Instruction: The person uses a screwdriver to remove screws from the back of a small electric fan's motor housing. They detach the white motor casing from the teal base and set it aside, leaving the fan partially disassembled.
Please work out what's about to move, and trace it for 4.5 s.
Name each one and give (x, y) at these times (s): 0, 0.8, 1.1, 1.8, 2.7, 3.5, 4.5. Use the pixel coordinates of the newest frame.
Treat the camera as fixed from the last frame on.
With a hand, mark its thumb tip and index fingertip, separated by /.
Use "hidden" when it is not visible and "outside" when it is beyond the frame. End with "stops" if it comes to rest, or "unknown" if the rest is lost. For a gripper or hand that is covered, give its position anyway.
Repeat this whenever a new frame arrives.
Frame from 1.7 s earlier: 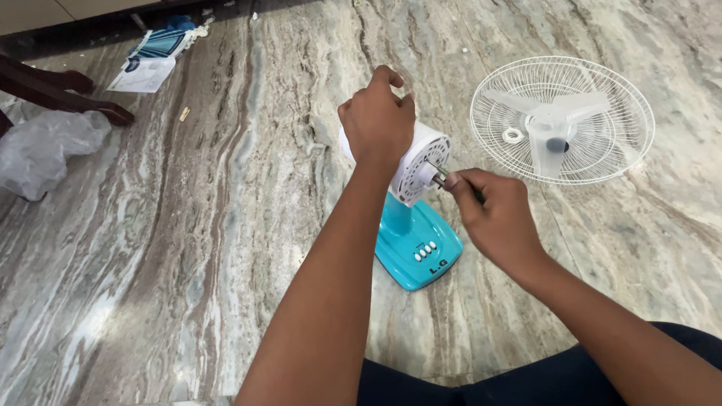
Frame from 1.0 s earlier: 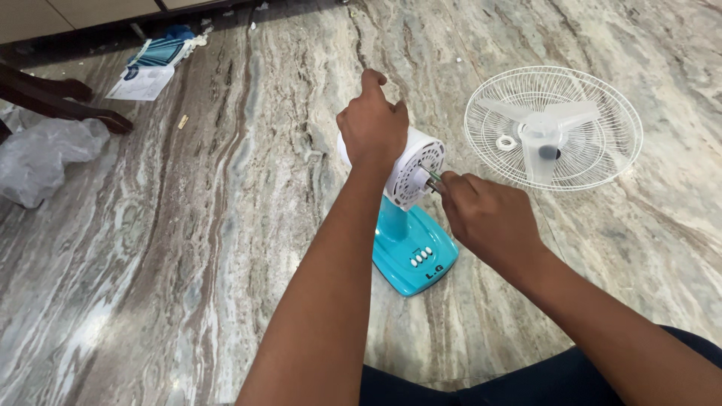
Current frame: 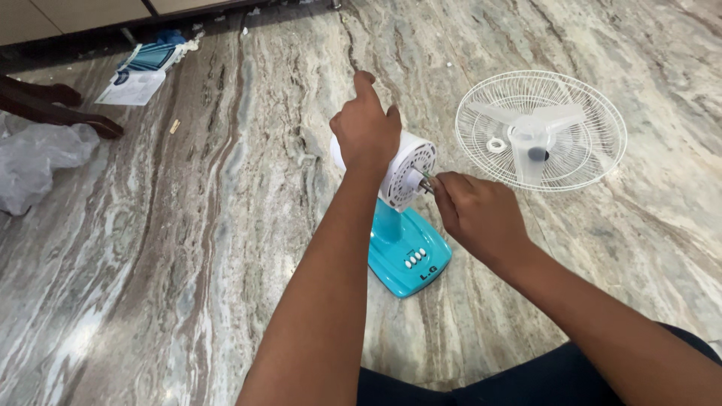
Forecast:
teal table fan body with white motor housing: (400, 197) (400, 199) (402, 197) (401, 193) (394, 195) (388, 196) (369, 180)
green screwdriver: (430, 179) (426, 178) (431, 176) (491, 228) (462, 219) (460, 219) (450, 218)
left hand: (395, 108)/(371, 80) (394, 106)/(368, 85) (395, 103)/(368, 85) (391, 99)/(373, 90) (388, 103)/(373, 103) (382, 104)/(369, 103) (351, 84)/(346, 85)
right hand: (432, 185)/(440, 185) (437, 194)/(435, 180) (438, 188)/(431, 175) (489, 224)/(483, 226) (463, 223)/(452, 225) (460, 227)/(451, 219) (459, 223)/(445, 213)

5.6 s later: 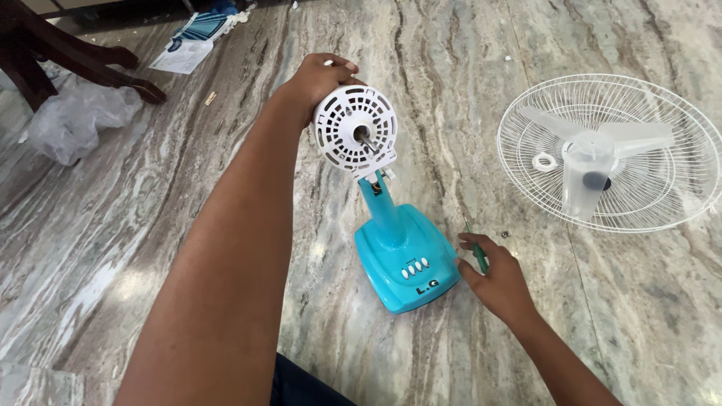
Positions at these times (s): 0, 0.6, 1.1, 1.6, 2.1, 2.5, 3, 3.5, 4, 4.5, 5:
teal table fan body with white motor housing: (370, 171) (367, 171) (372, 177) (386, 199) (349, 231) (347, 235) (361, 227) (360, 227) (357, 250) (377, 293) (383, 300)
green screwdriver: (479, 257) (474, 261) (419, 184) (426, 160) (381, 196) (382, 204) (394, 194) (389, 193) (516, 208) hidden hidden
left hand: (350, 70)/(353, 70) (345, 66)/(349, 70) (363, 70)/(366, 69) (379, 81)/(372, 90) (331, 136)/(344, 144) (329, 131)/(345, 139) (338, 111)/(351, 122) (333, 112)/(347, 121) (270, 140)/(288, 146) (266, 230)/(283, 225) (265, 231)/(281, 225)
right hand: (459, 262)/(463, 235) (456, 271)/(464, 241) (384, 217)/(416, 159) (370, 201)/(419, 135) (339, 243)/(369, 161) (340, 243)/(369, 168) (350, 232)/(384, 161) (343, 238)/(377, 157) (500, 204)/(494, 197) (528, 246)/(533, 234) (532, 240)/(534, 239)

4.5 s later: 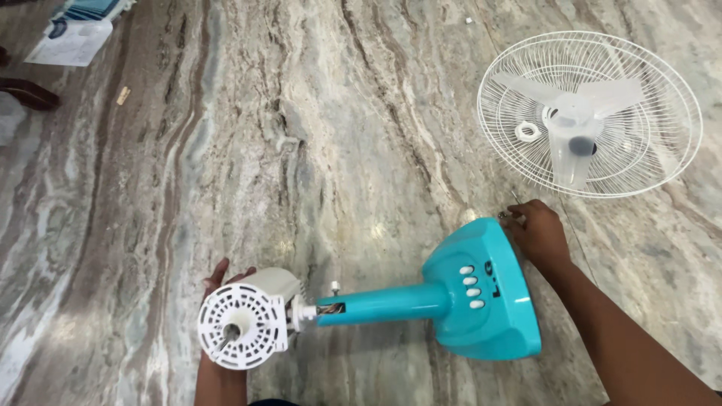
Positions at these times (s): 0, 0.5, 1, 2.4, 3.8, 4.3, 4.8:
teal table fan body with white motor housing: (355, 308) (364, 313) (369, 312) (316, 284) (374, 296) (391, 359) (394, 369)
green screwdriver: hidden hidden hidden (505, 197) (477, 221) (505, 230) (541, 194)
left hand: (210, 269)/(231, 253) (209, 268)/(229, 251) (212, 266)/(232, 248) (177, 135)/(218, 112) (322, 102)/(342, 92) (368, 159)/(320, 121) (530, 172)/(504, 122)
right hand: (506, 224)/(509, 210) (510, 219)/(512, 216) (512, 220)/(516, 212) (486, 193)/(486, 187) (465, 187)/(463, 180) (483, 217)/(481, 212) (516, 175)/(513, 167)

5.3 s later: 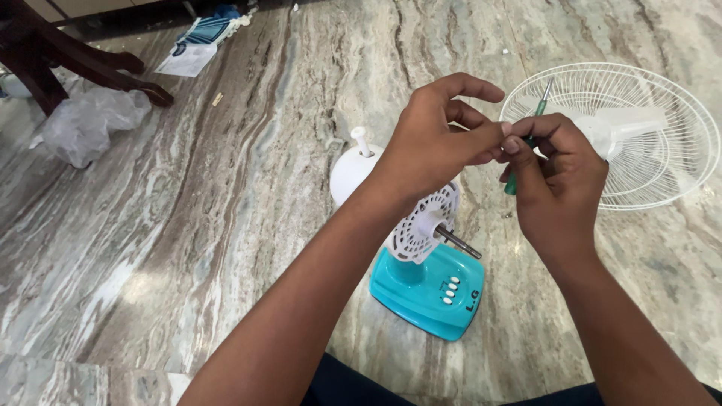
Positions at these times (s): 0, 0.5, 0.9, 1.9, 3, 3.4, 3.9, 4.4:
teal table fan body with white motor housing: (414, 248) (414, 248) (417, 248) (408, 175) (409, 169) (407, 170) (405, 168) (390, 148)
green screwdriver: (529, 139) (535, 137) (507, 154) (483, 172) (482, 170) (482, 171) (480, 172) (470, 185)
small metal screw: hidden (499, 137) (472, 162) (453, 178) (451, 173) (450, 173) (449, 175) hidden
left hand: (505, 130)/(496, 96) (439, 145)/(418, 105) (445, 260)/(386, 233) (427, 173)/(375, 123) (418, 181)/(380, 110) (413, 173)/(383, 103) (413, 181)/(382, 103) (430, 186)/(434, 166)
right hand: (508, 137)/(509, 133) (500, 142)/(510, 141) (474, 168)/(482, 159) (453, 185)/(460, 176) (452, 182)/(459, 173) (451, 182)/(458, 174) (451, 183)/(455, 176) (447, 190)/(443, 182)

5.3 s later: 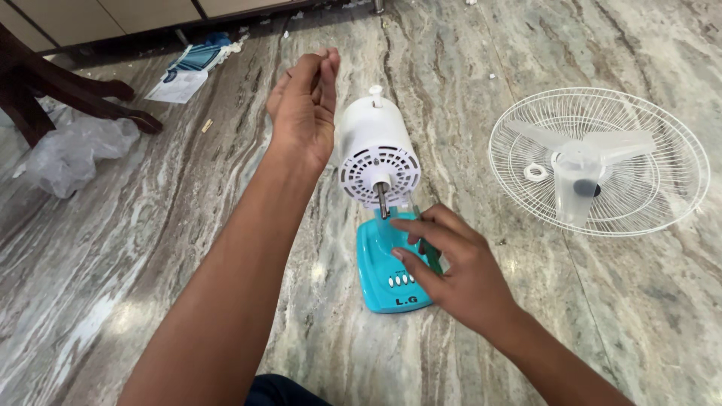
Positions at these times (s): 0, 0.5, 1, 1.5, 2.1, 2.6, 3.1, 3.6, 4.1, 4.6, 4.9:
teal table fan body with white motor housing: (386, 198) (388, 198) (382, 222) (388, 242) (385, 240) (384, 242) (382, 246) (382, 246) (359, 226) (347, 226) (347, 224)
green screwdriver: (430, 248) (431, 212) (454, 226) (438, 229) (407, 217) (430, 228) (411, 223) (431, 233) (406, 215) (395, 207) (389, 210)
left hand: (319, 52)/(315, 59) (398, 73)/(384, 68) (400, 112)/(367, 114) (388, 120)/(356, 143) (348, 143)/(336, 178) (344, 144)/(339, 176) (340, 196)/(327, 183) (423, 279)/(398, 257) (406, 243)/(406, 240) (399, 237)/(393, 237) (391, 235)/(390, 236)
right hand: (396, 258)/(393, 226) (435, 242)/(406, 204) (436, 223)/(437, 213) (427, 237)/(417, 215) (430, 244)/(416, 221) (424, 241)/(433, 226) (421, 238)/(425, 223) (433, 244)/(432, 225) (410, 227)/(419, 213) (401, 220)/(412, 210) (394, 228)/(409, 222)

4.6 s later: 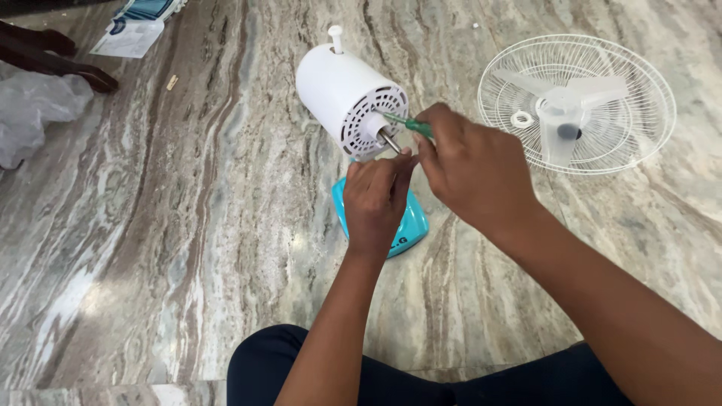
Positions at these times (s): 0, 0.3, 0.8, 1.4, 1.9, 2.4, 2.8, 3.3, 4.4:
teal table fan body with white motor housing: (364, 149) (363, 148) (363, 147) (367, 140) (371, 149) (377, 152) stops
left hand: (412, 161)/(408, 159) (404, 160)/(403, 160) (403, 160)/(404, 154) (373, 205)/(351, 197) (377, 192)/(349, 181) (384, 188)/(359, 163) stops
right hand: (420, 137)/(430, 127) (411, 148)/(423, 143) (413, 130)/(422, 131) (403, 136)/(428, 145) (418, 138)/(425, 129) (424, 151)/(424, 122) (420, 150)/(424, 120) (408, 139)/(427, 122) (412, 139)/(415, 117)

